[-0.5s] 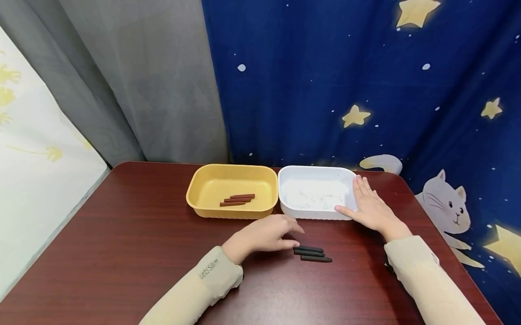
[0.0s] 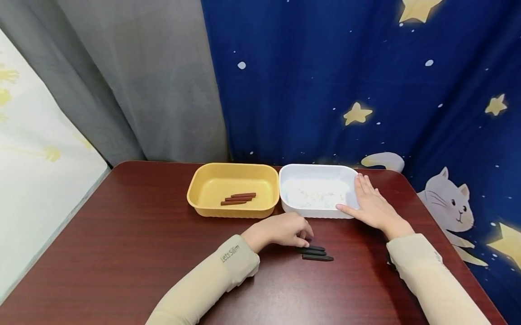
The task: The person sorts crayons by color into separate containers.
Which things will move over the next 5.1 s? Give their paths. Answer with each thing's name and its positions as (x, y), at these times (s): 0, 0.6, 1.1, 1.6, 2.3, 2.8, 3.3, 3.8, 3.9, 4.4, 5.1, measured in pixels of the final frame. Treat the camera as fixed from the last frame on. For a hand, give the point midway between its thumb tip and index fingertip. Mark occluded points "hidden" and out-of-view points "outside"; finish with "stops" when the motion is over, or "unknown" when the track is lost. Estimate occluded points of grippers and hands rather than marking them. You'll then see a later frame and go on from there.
black crayon: (312, 247) (311, 248) (313, 246) (316, 230) (313, 201) (315, 201) (316, 204) (325, 205) (320, 206) stops
left hand: (306, 243) (299, 248) (300, 245) (303, 230) (301, 202) (305, 200) (306, 202) (319, 200) (320, 203) (318, 218) (313, 245)

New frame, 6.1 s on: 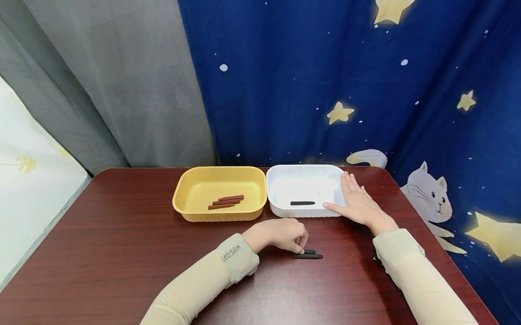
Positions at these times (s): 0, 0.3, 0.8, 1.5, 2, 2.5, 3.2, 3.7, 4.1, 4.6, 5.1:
black crayon: (305, 252) (305, 251) (303, 251) (306, 242) (307, 229) (306, 204) (302, 192) (300, 194) (298, 198) stops
left hand: (296, 253) (294, 253) (292, 252) (296, 244) (297, 229) (298, 205) (293, 193) (291, 194) stops

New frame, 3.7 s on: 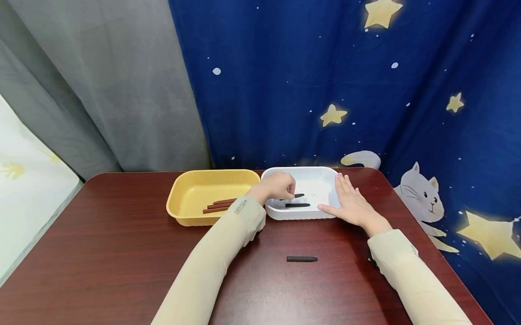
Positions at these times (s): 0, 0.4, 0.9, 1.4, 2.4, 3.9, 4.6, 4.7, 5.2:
black crayon: (302, 259) (302, 259) (302, 259) (302, 259) (302, 259) (303, 252) (301, 239) (301, 238) (300, 217)
left hand: (286, 196) (284, 200) (283, 201) (286, 200) (307, 255) (297, 255) (295, 240) (296, 238) (293, 216)

